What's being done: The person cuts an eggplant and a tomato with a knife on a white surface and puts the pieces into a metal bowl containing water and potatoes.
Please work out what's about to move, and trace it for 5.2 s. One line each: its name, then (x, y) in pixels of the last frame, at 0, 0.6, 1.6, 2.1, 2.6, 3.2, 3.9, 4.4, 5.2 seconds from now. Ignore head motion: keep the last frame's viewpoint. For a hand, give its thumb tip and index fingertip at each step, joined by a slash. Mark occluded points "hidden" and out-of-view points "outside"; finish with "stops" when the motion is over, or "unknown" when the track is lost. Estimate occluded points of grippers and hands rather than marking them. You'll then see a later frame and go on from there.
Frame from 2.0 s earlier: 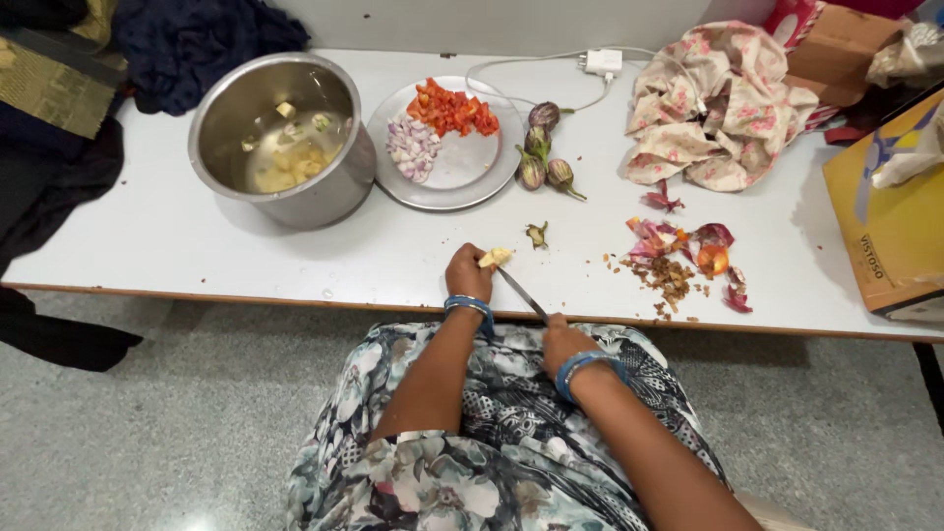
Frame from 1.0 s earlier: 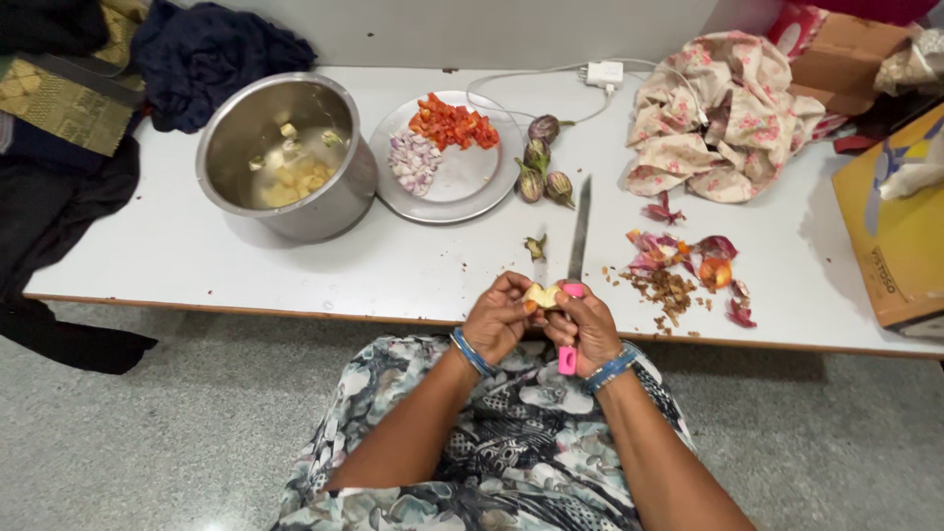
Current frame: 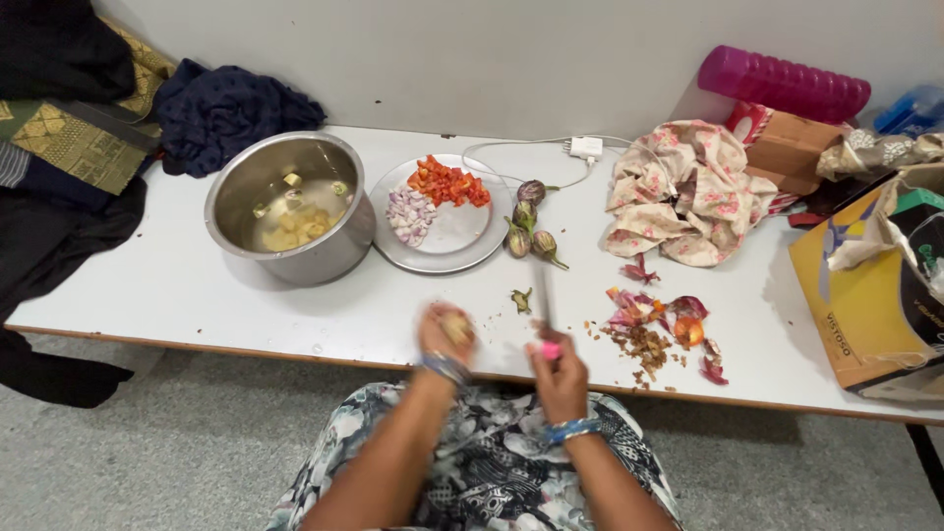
knife with pink handle: (546, 324) (617, 313) (532, 330) (528, 334) (506, 329) (503, 319) (500, 315) (495, 308) (505, 340)
small striped eggplant: (518, 240) (518, 240) (475, 304) (490, 319) stops
green eggplant stem cap: (521, 299) (521, 299) (530, 292) (598, 300) stops
left hand: (436, 303)/(443, 307) (506, 227)/(496, 202) (482, 312)/(469, 295) (492, 336)/(486, 303) (490, 333)/(486, 306) stops
right hand: (526, 344)/(534, 323) (594, 320)/(592, 323) (526, 353)/(529, 347) (531, 361)/(535, 346) (512, 359)/(522, 360) (509, 355)/(522, 353) (509, 349)/(520, 345) (504, 347)/(515, 339) (512, 371)/(522, 366)

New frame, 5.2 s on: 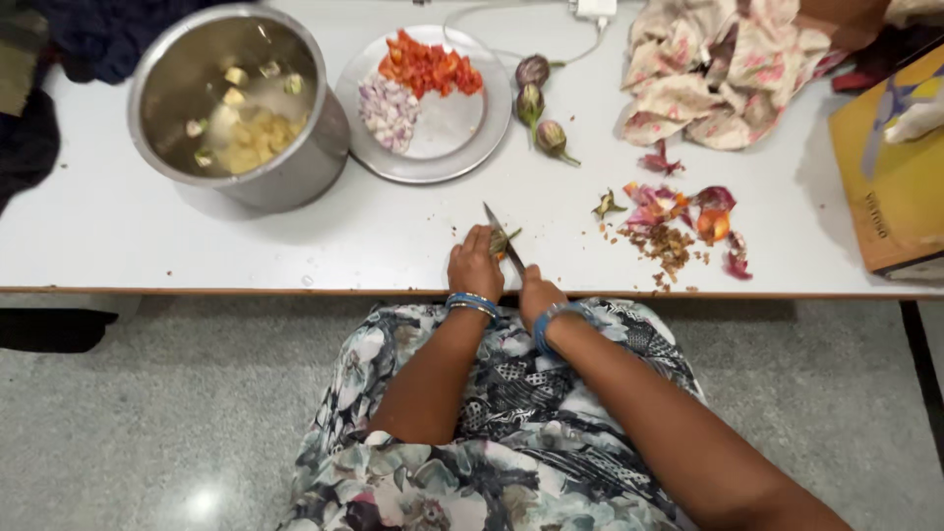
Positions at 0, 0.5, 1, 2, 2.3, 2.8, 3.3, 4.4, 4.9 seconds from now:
knife with pink handle: (513, 255) (536, 287) (582, 255) (583, 240) (617, 225) (665, 200) (542, 220) (493, 235) (482, 238)
small striped eggplant: (497, 243) (489, 246) (531, 291) (521, 275) (519, 273) (508, 262) (521, 264) (492, 246) (491, 247)
left hand: (490, 253)/(488, 226) (489, 256)/(482, 232) (535, 310)/(532, 272) (499, 261)/(528, 256) (494, 259)/(526, 260) (516, 278)/(526, 239) (525, 279)/(528, 245) (495, 258)/(481, 232) (492, 261)/(479, 235)
right hand: (523, 289)/(532, 281) (556, 325)/(562, 314) (558, 282)/(559, 286) (560, 276)/(557, 283) (592, 251)/(593, 252) (638, 228)/(650, 230) (536, 263)/(544, 250) (501, 273)/(517, 273) (500, 275)/(515, 273)

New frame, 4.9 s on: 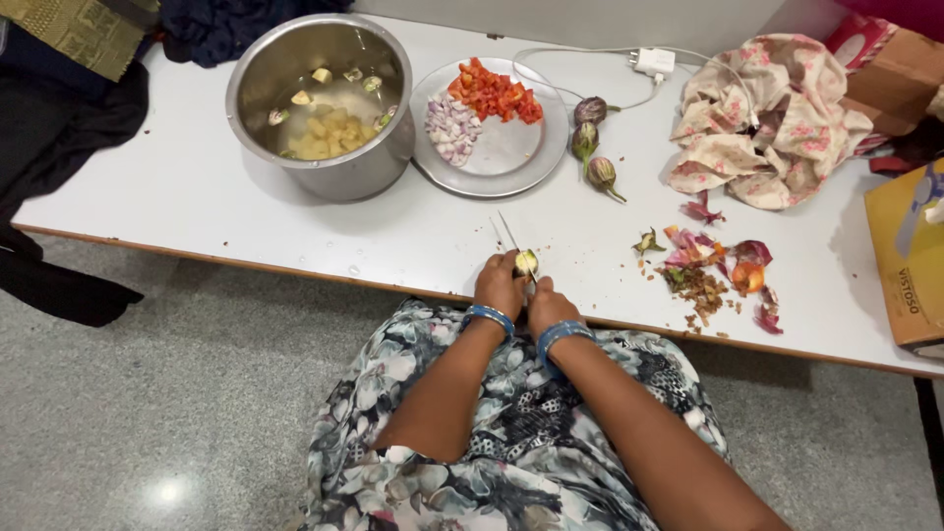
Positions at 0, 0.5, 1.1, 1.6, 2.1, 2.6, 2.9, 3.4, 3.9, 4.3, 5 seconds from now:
knife with pink handle: (518, 254) (522, 274) (562, 311) (544, 294) (541, 306) (566, 283) (534, 283) (532, 276) (531, 272) (524, 270) (539, 295)
eggplant half: hidden hidden (546, 260) (567, 240) stops
left hand: (524, 277)/(515, 251) (521, 277)/(513, 253) (515, 269)/(515, 243) (517, 277)/(510, 261) (506, 272)/(497, 258) (517, 273)/(511, 258) stops
right hand: (531, 291)/(545, 292) (536, 308)/(545, 303) (569, 349)/(586, 350) (539, 322)/(550, 332) (553, 341)/(565, 344) (566, 314)/(583, 319) (535, 313)/(551, 317) (535, 307)/(551, 310) (536, 304)/(553, 308) (540, 305)/(552, 307) (557, 332)/(569, 333)

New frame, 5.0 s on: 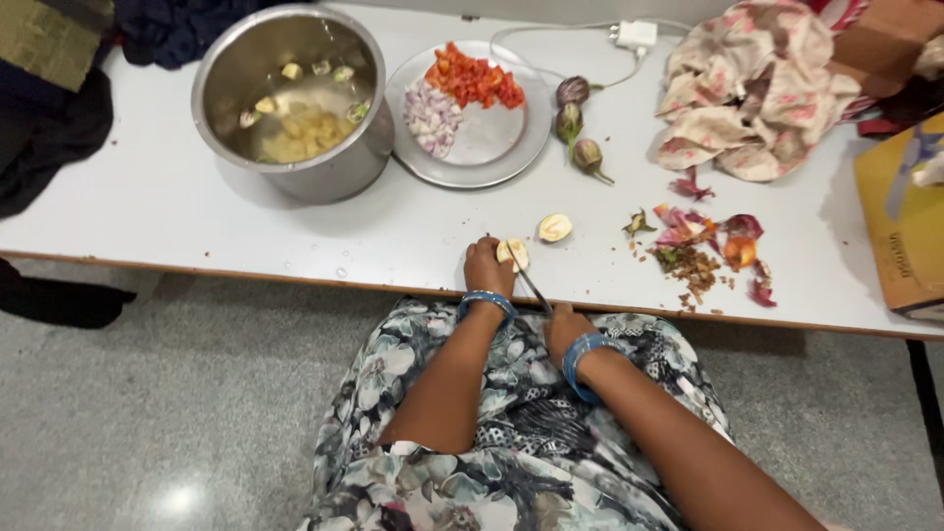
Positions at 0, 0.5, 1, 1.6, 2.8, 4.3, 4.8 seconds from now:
knife with pink handle: (533, 286) (550, 304) (529, 272) (544, 285) (522, 287) (606, 251) (551, 260)
left hand: (509, 260)/(497, 245) (511, 265)/(504, 245) (503, 262)/(507, 246) (496, 261)/(493, 247) (486, 265)/(485, 252) (541, 228)/(519, 211) (517, 251)/(514, 235)
right hand: (553, 323)/(565, 322) (564, 337)/(579, 336) (535, 302)/(553, 303) (553, 318)/(569, 320) (541, 322)/(553, 316) (594, 262)/(598, 271) (558, 291)/(570, 291)

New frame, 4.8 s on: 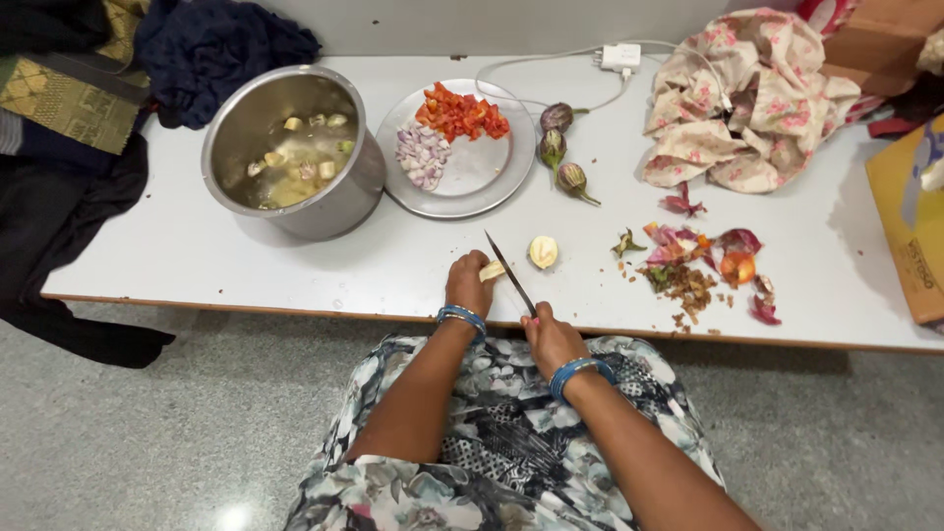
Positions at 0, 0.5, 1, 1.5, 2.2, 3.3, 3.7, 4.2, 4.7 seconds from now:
knife with pink handle: (518, 286) (504, 287) (514, 303) (555, 283) (591, 265) (590, 261) (522, 277) (506, 284) (507, 291)
eggplant half: (543, 251) (543, 251) (543, 251) (543, 251) (543, 251) (536, 248) (503, 273) stops
eggplant quarter: (491, 271) (499, 277) (491, 274) (500, 271) (543, 283) hidden hidden hidden hidden
left hand: (490, 278)/(486, 262) (492, 287)/(489, 277) (487, 283)/(480, 275) (494, 277)/(490, 261) (529, 291)/(527, 273) (533, 259)/(529, 228) (503, 281)/(493, 261) (497, 282)/(487, 270) (492, 281)/(486, 268)
right hand: (525, 318)/(540, 317) (514, 315)/(528, 316) (525, 328)/(540, 330) (540, 324)/(558, 328) (554, 285)/(566, 273) (578, 272)/(581, 271) (526, 310)/(539, 303) (513, 315)/(526, 314) (529, 321)/(532, 317)

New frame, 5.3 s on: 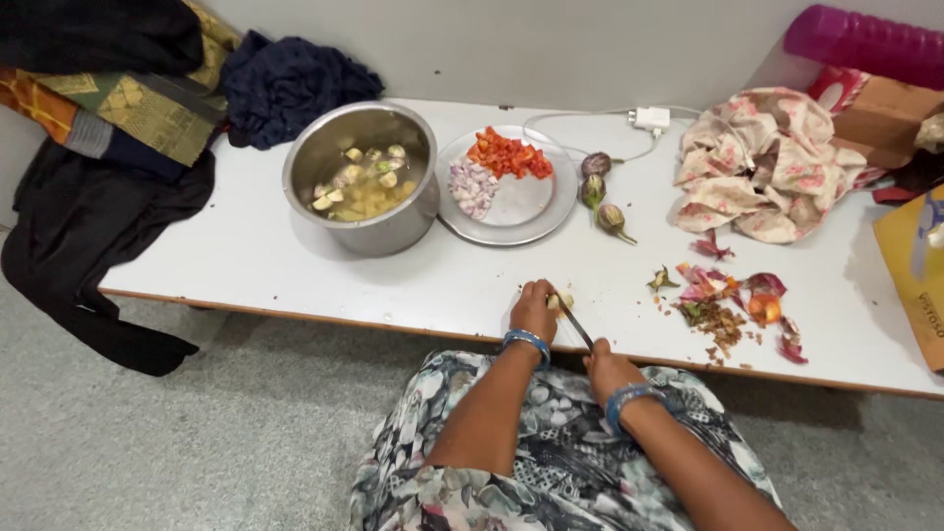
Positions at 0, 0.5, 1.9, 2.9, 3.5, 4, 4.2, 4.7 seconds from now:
knife with pink handle: (577, 326) (573, 326) (559, 324) (606, 313) (552, 284) (579, 338) (600, 322) (627, 297)
eggplant half: (559, 301) (558, 294) (556, 289) (560, 282) (557, 286) (570, 308) (570, 308) (582, 309)
left hand: (554, 311)/(549, 295) (543, 312)/(557, 292) (537, 311)/(540, 296) (552, 287)/(549, 276) (545, 290)/(544, 283) (540, 288)/(538, 278) (538, 282)/(535, 263) (575, 307)/(578, 288)
right hand: (586, 356)/(600, 357) (595, 359)/(598, 357) (582, 355)/(581, 352) (601, 344)/(616, 345) (572, 322)/(574, 316) (599, 374)/(606, 373) (602, 349)/(618, 352) (609, 325)/(623, 320)

